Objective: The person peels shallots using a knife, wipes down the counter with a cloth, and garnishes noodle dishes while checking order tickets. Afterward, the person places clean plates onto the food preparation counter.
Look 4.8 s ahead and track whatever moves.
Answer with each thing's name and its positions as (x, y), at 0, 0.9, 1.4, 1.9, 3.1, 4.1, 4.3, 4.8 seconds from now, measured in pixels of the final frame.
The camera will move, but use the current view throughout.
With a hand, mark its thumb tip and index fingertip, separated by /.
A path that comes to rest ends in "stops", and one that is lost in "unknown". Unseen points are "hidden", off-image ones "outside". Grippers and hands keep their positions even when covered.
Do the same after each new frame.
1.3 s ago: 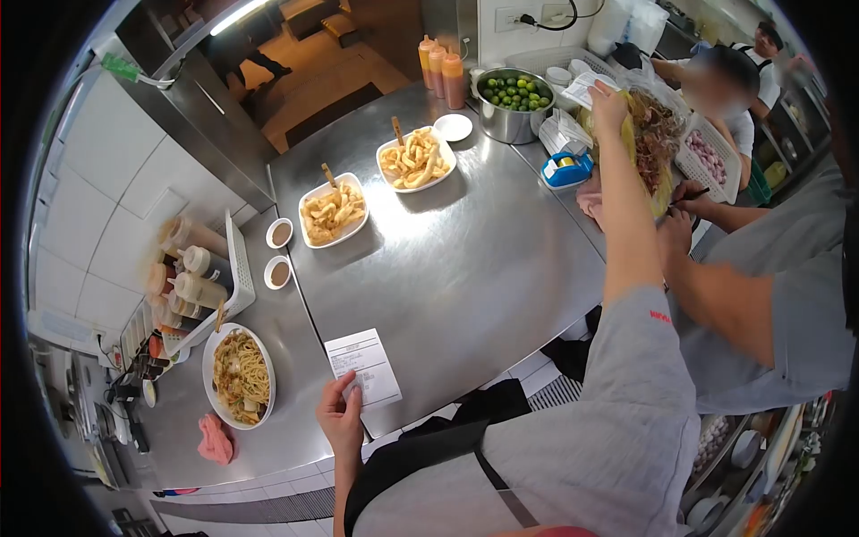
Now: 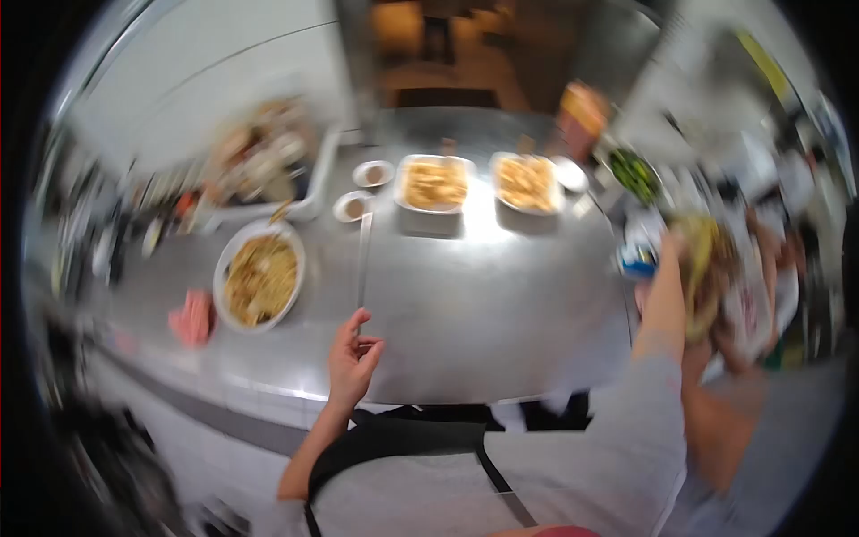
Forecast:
left hand: (378, 342)/(362, 308) outside outside outside outside unknown
right hand: (660, 225)/(674, 227) (197, 476)/(204, 473) outside outside outside outside outside outside

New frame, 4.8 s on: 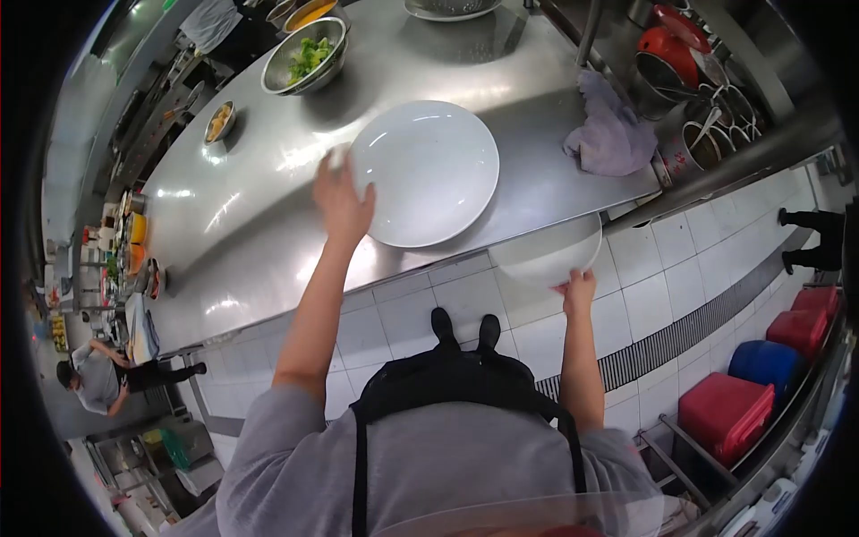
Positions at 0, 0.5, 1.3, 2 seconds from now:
single large white plate: (546, 247) (606, 316) (477, 115) (434, 176)
left hand: (375, 180)/(347, 149) (440, 269)/(456, 253) (433, 253)/(432, 212) (440, 298)/(456, 284)
right hand: (573, 264)/(573, 255) (606, 396)/(615, 380) (547, 167)/(543, 157) (504, 173)/(500, 177)

